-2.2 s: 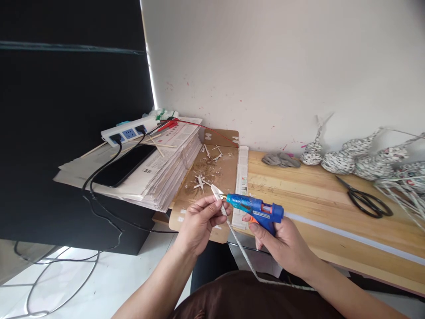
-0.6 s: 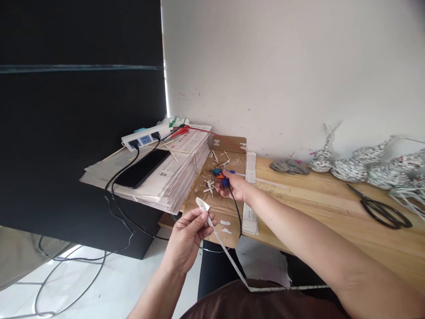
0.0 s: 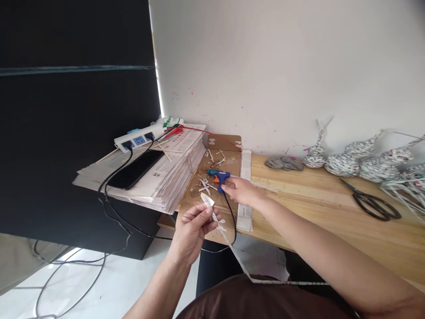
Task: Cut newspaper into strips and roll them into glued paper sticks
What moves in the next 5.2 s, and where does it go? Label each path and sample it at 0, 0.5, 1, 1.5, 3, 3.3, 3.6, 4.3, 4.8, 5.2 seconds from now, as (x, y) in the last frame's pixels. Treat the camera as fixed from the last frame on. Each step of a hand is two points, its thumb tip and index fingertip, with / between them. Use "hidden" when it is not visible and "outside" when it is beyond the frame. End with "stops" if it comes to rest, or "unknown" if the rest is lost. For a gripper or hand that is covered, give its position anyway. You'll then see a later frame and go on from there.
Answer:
long rolled newspaper stick: (240, 264) (264, 257) (253, 227) (253, 227) (275, 251) (254, 228) (279, 254) (296, 255) (310, 259) (301, 249)
left hand: (212, 209)/(212, 207) (223, 203)/(224, 201) (231, 207)/(232, 205) (232, 210)/(232, 209) (235, 213)/(237, 213) (236, 214)/(237, 214) (241, 217)/(239, 221) (255, 216)/(255, 213) (265, 221)/(263, 212) (268, 218)/(264, 218)
right hand: (221, 186)/(223, 186) (230, 218)/(233, 224) (245, 223)/(247, 229) (248, 226)/(248, 236) (246, 223)/(248, 241) (247, 225)/(250, 239) (250, 223)/(251, 245) (263, 220)/(269, 240) (274, 222)/(282, 240) (277, 224)/(273, 238)

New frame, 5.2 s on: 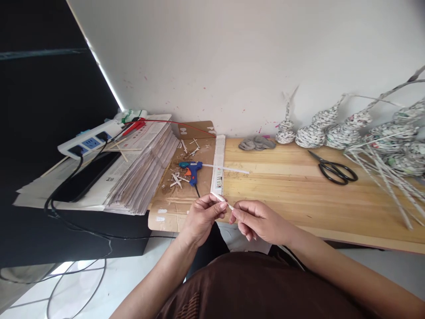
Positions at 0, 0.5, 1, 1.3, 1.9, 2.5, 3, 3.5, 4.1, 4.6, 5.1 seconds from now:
long rolled newspaper stick: (256, 229) (259, 233) (267, 242) (283, 249) (279, 248) (286, 251) (281, 250) (284, 247) (274, 242) (271, 236) (277, 223)
left hand: (226, 204)/(224, 205) (226, 205)/(225, 206) (227, 209)/(227, 204) (231, 208)/(228, 204) (240, 211)/(235, 214) (247, 215)/(243, 211) (241, 216)/(239, 210) (238, 212)/(236, 209) (226, 203)/(224, 201) (221, 192)/(214, 189) (221, 191)/(214, 180)
right hand: (234, 209)/(234, 222) (234, 210)/(236, 227) (240, 216)/(242, 233) (244, 215)/(241, 235) (256, 222)/(255, 244) (257, 220)/(258, 245) (257, 223)/(262, 245) (258, 221)/(264, 244) (264, 226)/(268, 249) (283, 247)/(285, 258) (289, 232)/(293, 241)

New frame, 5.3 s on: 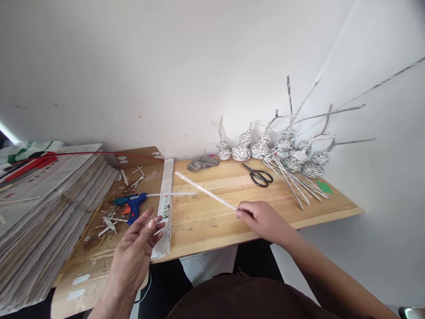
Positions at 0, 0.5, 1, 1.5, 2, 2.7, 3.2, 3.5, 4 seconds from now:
long rolled newspaper stick: (236, 210) (293, 213) (285, 207) (279, 207) (284, 210) (281, 200) (259, 188) (251, 187) (251, 187)
black scissors: (258, 176) (258, 176) (258, 176) (258, 176) (265, 175) stops
left hand: (155, 223)/(152, 211) (150, 233)/(147, 226) (150, 236)/(149, 230) (152, 236)/(149, 232) (151, 237)/(150, 231) (152, 236)/(150, 232) (145, 233)/(153, 244) (150, 233)/(153, 224) (115, 243)/(125, 217)
right hand: (238, 212)/(243, 222) (259, 188)/(260, 190) (265, 189)/(263, 187) (257, 184)/(258, 185) (271, 179)/(272, 178) (256, 178)/(257, 179) (236, 171)/(237, 172) (186, 195)/(188, 193) (182, 202)/(186, 203)

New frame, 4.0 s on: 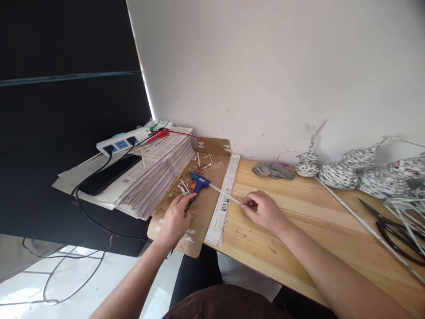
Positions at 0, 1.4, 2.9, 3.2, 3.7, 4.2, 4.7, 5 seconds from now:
flat newspaper strip: (224, 197) (231, 197) (228, 198) (234, 196) (231, 201) (233, 208) (233, 225) (253, 226)
left hand: (186, 210)/(196, 194) (227, 239)/(226, 230) (212, 211)/(214, 215) (225, 218)/(221, 211) (229, 215)/(227, 221) (230, 206)/(230, 215) (243, 195)/(244, 204) (264, 190)/(264, 205)
right hand: (243, 205)/(247, 207) (232, 245)/(227, 229) (233, 221)/(240, 223) (245, 203)/(247, 209) (260, 182)/(255, 194) (277, 172)/(273, 173) (280, 173)/(277, 170) (277, 202)/(271, 199)

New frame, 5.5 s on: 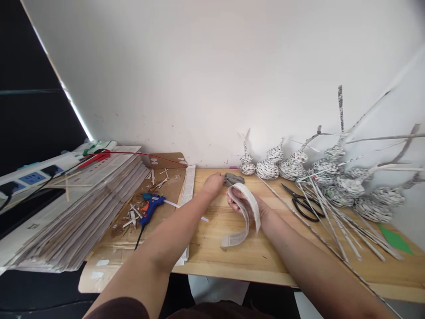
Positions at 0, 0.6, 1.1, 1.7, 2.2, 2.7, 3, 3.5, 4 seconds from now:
flat newspaper strip: (251, 206) (244, 206) (243, 205) (232, 208) (232, 237) (223, 228) (225, 237) (221, 236) (212, 230)
left hand: (226, 183)/(225, 180) (223, 180)/(223, 181) (227, 180)/(222, 177) (221, 185)/(220, 186) (217, 318)/(223, 310) unknown
right hand: (234, 188)/(229, 194) (229, 186)/(228, 190) (228, 186)/(226, 190) (227, 185)/(228, 193) (231, 184)/(229, 186) (232, 183)/(232, 184) (223, 194)/(220, 196) (215, 205)/(216, 209) (220, 194)/(221, 202)

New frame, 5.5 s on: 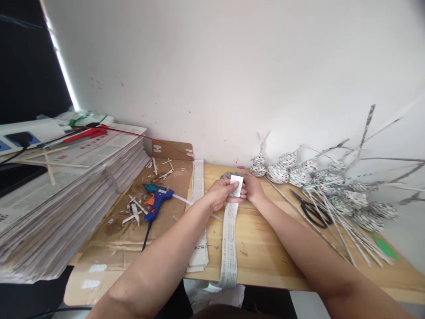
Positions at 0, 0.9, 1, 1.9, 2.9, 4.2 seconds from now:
left hand: (242, 183)/(245, 185) (249, 188)/(250, 191) (248, 188)/(250, 191) (250, 188)/(250, 193) (252, 190)/(251, 197) (252, 188)/(251, 197)
right hand: (237, 182)/(236, 181) (251, 185)/(244, 182) (251, 185)/(246, 184) (252, 187)/(248, 194) (251, 190)/(244, 192) (251, 191)/(245, 193)

